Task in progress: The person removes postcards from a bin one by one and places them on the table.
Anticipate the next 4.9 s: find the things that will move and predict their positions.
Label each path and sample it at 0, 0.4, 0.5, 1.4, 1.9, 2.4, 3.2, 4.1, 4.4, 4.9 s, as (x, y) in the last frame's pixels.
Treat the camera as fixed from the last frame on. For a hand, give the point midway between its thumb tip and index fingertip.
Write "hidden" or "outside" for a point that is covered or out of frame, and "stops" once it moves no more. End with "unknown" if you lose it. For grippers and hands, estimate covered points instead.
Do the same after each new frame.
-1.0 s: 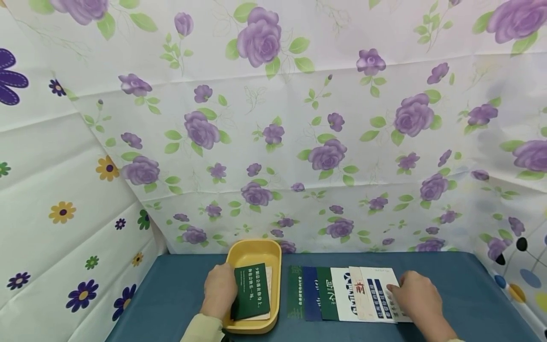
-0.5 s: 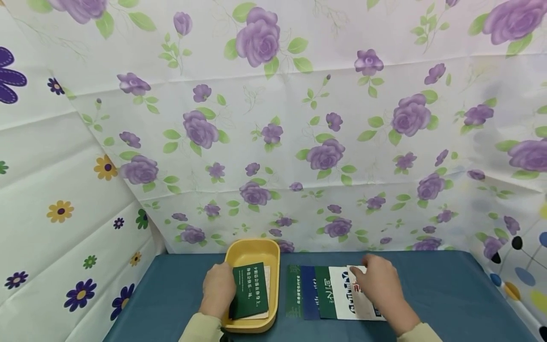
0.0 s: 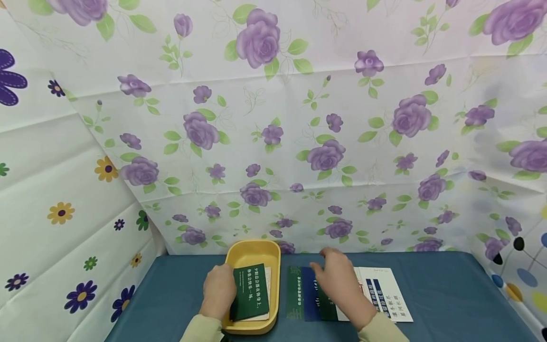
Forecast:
right hand: (310, 257) (282, 261) (275, 263) (249, 286) (249, 292) (249, 292) (254, 285) (254, 284) (255, 284) (259, 278)

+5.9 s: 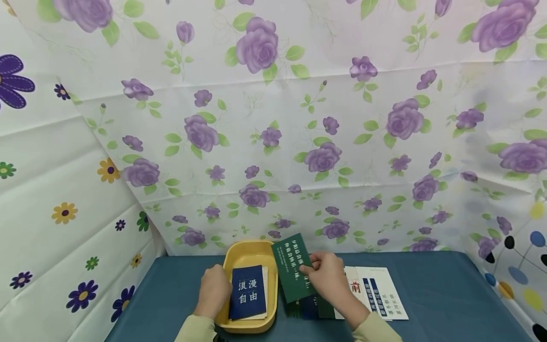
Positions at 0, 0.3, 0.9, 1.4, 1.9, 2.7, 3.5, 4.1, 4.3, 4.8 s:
dark green postcard with lines of white text: (294, 268) (314, 265) (344, 261) (373, 258) (399, 269) (392, 288) (388, 289) stops
right hand: (299, 260) (319, 259) (349, 257) (381, 256) (406, 267) (395, 286) (396, 291) (393, 293) stops

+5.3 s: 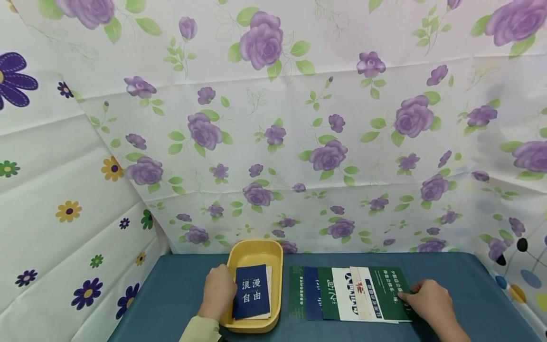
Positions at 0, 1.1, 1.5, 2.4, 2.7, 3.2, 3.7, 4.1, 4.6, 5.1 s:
right hand: (397, 293) (347, 251) (310, 251) (250, 274) (248, 282) (247, 292) (251, 293) (253, 289) (261, 278) (257, 284)

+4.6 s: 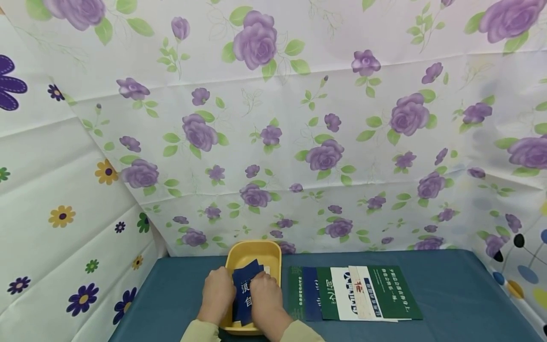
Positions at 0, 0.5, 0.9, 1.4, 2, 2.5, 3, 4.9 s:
navy postcard reading 浪漫自由: (245, 291) (246, 291) (246, 289) (251, 285) (266, 270) (287, 260) (310, 253) (409, 278)
right hand: (259, 280) (255, 285) (253, 283) (260, 281) (273, 267) (294, 259) (318, 252) (415, 281)

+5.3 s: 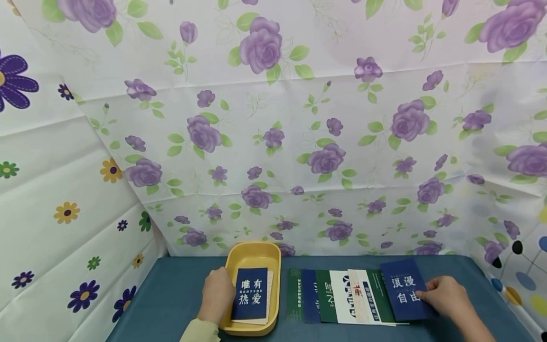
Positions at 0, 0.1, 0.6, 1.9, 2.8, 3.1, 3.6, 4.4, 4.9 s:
navy postcard reading 唯有热爱: (250, 293) (250, 293) (250, 293) (250, 293) (250, 293) (250, 293) (250, 293) (250, 293) (244, 282)
right hand: (412, 292) (414, 292) (412, 295) (406, 300) (402, 286) (383, 268) (332, 254) (257, 268) (242, 290)

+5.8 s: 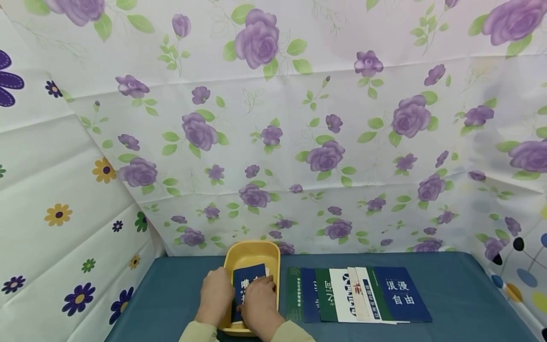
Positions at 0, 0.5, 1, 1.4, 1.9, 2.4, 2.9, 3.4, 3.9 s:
navy postcard reading 唯有热爱: (244, 287) (243, 289) (244, 290) (244, 291) (244, 293) (245, 291) (249, 284) (271, 265) (298, 253)
right hand: (247, 291) (247, 297) (251, 292) (255, 284) (255, 286) (255, 285) (257, 280) (277, 264) (304, 255)

